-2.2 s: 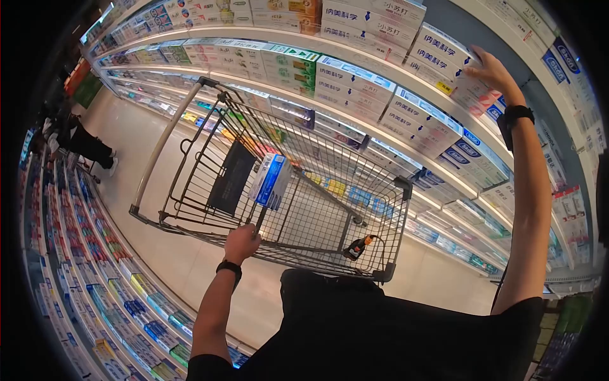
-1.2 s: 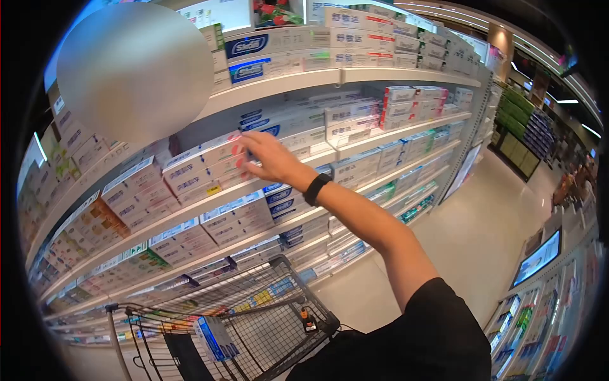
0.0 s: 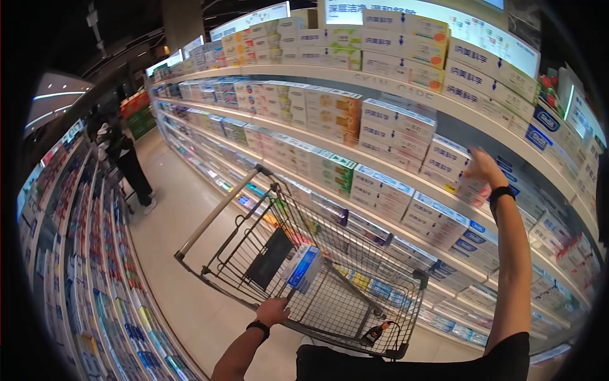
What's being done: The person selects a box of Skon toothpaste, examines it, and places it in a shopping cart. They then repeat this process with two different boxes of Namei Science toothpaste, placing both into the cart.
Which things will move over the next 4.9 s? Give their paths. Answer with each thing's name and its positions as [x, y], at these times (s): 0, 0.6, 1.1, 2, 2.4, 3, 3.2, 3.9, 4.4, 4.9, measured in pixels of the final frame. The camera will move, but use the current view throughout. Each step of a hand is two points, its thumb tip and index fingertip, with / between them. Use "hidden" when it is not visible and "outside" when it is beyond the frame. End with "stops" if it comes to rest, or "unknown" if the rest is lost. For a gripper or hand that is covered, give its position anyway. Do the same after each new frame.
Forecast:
white and pink Namei Science toothpaste box: [461, 157] [462, 156] [463, 157] [401, 288] [404, 300] [414, 290] [419, 288] [427, 287] [438, 285] [443, 285]
left hand: [288, 309]/[283, 305] [289, 310]/[285, 306] [289, 310]/[285, 307] [347, 307]/[346, 278] [378, 297]/[373, 256] [371, 275]/[376, 258] [371, 268]/[379, 260] [378, 268]/[387, 269] [390, 267]/[397, 263] [397, 266]/[403, 261]
right hand: [465, 175]/[469, 149] [469, 175]/[471, 151] [471, 175]/[474, 151] [409, 315]/[415, 282] [410, 322]/[409, 291] [441, 317]/[449, 287] [447, 315]/[458, 288] [454, 313]/[461, 294] [467, 311]/[474, 288] [473, 311]/[483, 287]

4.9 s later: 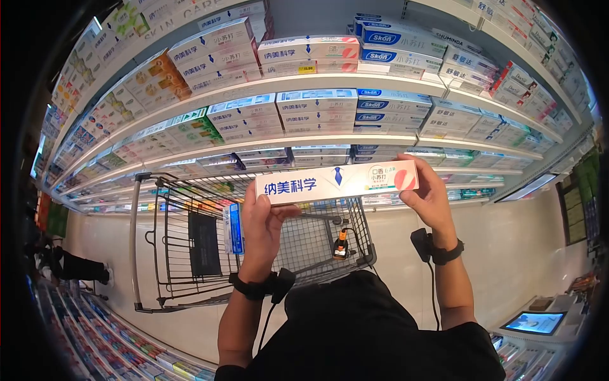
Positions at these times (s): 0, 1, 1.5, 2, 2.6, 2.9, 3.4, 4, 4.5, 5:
white and pink Namei Science toothpaste box: [337, 182] [336, 204] [333, 221] [314, 225] [315, 210] [312, 213] [297, 224] [270, 233] [268, 238] [264, 238]
left hand: [260, 193]/[273, 179] [273, 205]/[288, 203] [270, 220]/[272, 206] [246, 231]/[247, 208] [237, 223]/[257, 225] [239, 226]/[249, 218] [254, 266]/[255, 258] [268, 294]/[264, 278] [267, 292]/[265, 278] [267, 295]/[268, 282]
right hand: [400, 193]/[400, 156] [399, 184]/[390, 172] [383, 194]/[369, 194] [351, 210]/[344, 202] [322, 203]/[324, 184] [325, 201]/[324, 194] [267, 228]/[274, 219] [258, 228]/[263, 226] [260, 230]/[266, 223] [262, 222]/[264, 214]

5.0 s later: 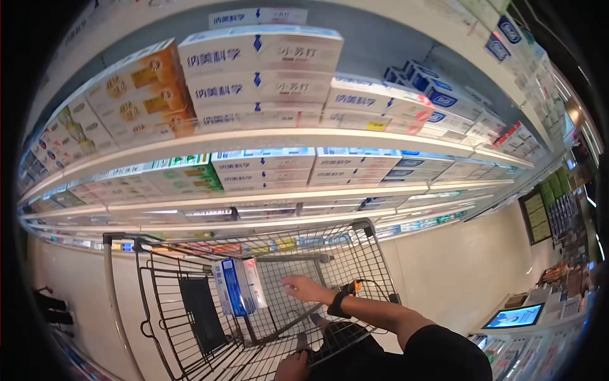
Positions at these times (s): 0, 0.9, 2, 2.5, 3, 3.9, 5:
white and pink Namei Science toothpaste box: [383, 99] [371, 93] [383, 337] [363, 334] [353, 330] [351, 334] [286, 300]
left hand: [311, 367]/[307, 354] [312, 370]/[307, 357] [322, 356]/[304, 314] [281, 352]/[280, 312] [283, 350]/[286, 321] [284, 348]/[284, 321] [288, 356]/[276, 344]
right hand: [285, 291]/[282, 280] [383, 113]/[375, 82] [418, 342]/[445, 314] [418, 346]/[435, 298] [417, 321]/[410, 289] [411, 328]/[407, 297] [288, 309]/[288, 299]

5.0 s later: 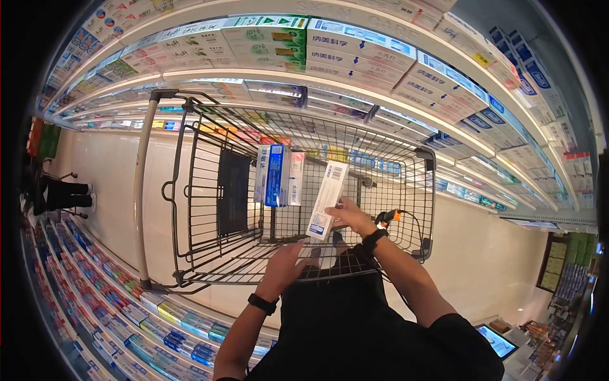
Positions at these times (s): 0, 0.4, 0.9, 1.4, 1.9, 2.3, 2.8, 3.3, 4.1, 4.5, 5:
white and pink Namei Science toothpaste box: [327, 200] [295, 172] [308, 176] stops
white and pink Namei Science toothpaste box: [481, 51] [481, 51] [481, 51] [481, 51] [476, 45] [476, 43] [494, 37] [512, 167] [398, 248] [398, 239] [401, 238]
left hand: [310, 259]/[303, 242] [310, 263]/[306, 252] [312, 263]/[308, 258] [315, 268]/[310, 260] [313, 267]/[307, 259] [315, 267]/[308, 259] [315, 268]/[310, 260] [365, 248]/[358, 195] [338, 236]/[341, 212] [332, 227]/[342, 204] [335, 229]/[345, 202]
right hand: [327, 209]/[329, 201] [298, 188]/[300, 184] [309, 193]/[313, 191] [497, 85]/[496, 57] [490, 54]/[484, 39] [491, 55]/[484, 35] [500, 52]/[503, 26] [518, 197]/[551, 148] [448, 290]/[481, 235] [439, 273]/[463, 237] [461, 267]/[458, 240]

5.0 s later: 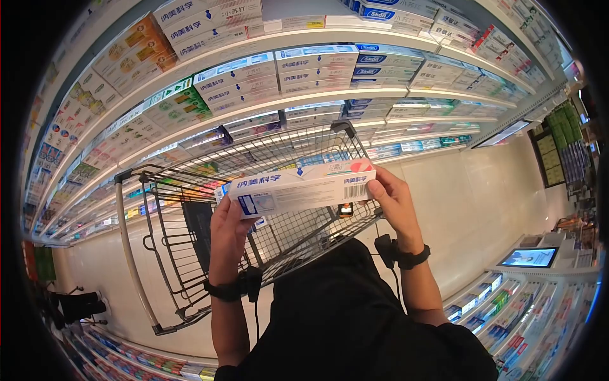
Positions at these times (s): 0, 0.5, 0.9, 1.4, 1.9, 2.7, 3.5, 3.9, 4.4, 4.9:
left hand: [236, 199]/[245, 182] [242, 202]/[243, 181] [230, 197]/[243, 181] [250, 204]/[247, 183] [233, 197]/[241, 183] [234, 197]/[232, 176] [240, 203]/[246, 188] [239, 201]/[249, 194] [245, 201]/[253, 192] [251, 201]/[256, 191]
right hand: [369, 181]/[361, 164] [367, 203]/[372, 158] [361, 209]/[364, 164] [366, 192]/[362, 166] [354, 199]/[353, 165] [358, 177]/[355, 157] [359, 194]/[358, 165] [359, 210]/[360, 165] [360, 199]/[358, 175] [367, 188]/[365, 163]

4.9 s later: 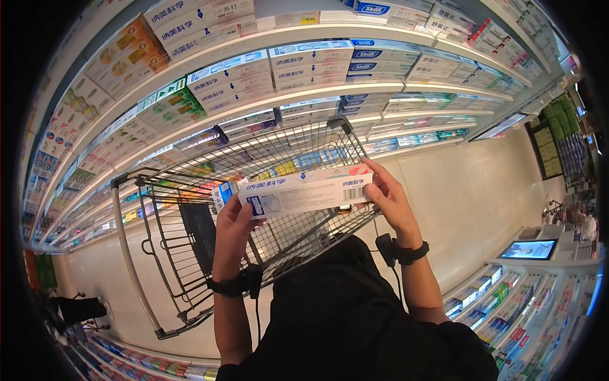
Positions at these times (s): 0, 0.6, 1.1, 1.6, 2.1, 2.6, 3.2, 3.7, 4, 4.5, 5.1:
white and pink Namei Science toothpaste box: [305, 191] [300, 187] [301, 195] [325, 207] [384, 223] [400, 220] [358, 213] [256, 205] [248, 201] [245, 201] [241, 202]
left hand: [248, 203]/[253, 191] [237, 198]/[245, 186] [242, 208]/[250, 194] [277, 234]/[276, 218] [359, 271]/[343, 245] [365, 265]/[341, 234] [345, 254]/[324, 243] [290, 283]/[274, 261] [279, 278]/[272, 262] stops
right hand: [366, 186]/[363, 160] [362, 192]/[360, 158] [363, 187]/[358, 171] [384, 177]/[370, 172] [423, 182]/[399, 177] [447, 196]/[423, 175] [359, 225]/[349, 217] [264, 218]/[265, 208] [255, 211]/[258, 205] [254, 210]/[256, 207] [260, 210]/[266, 204]

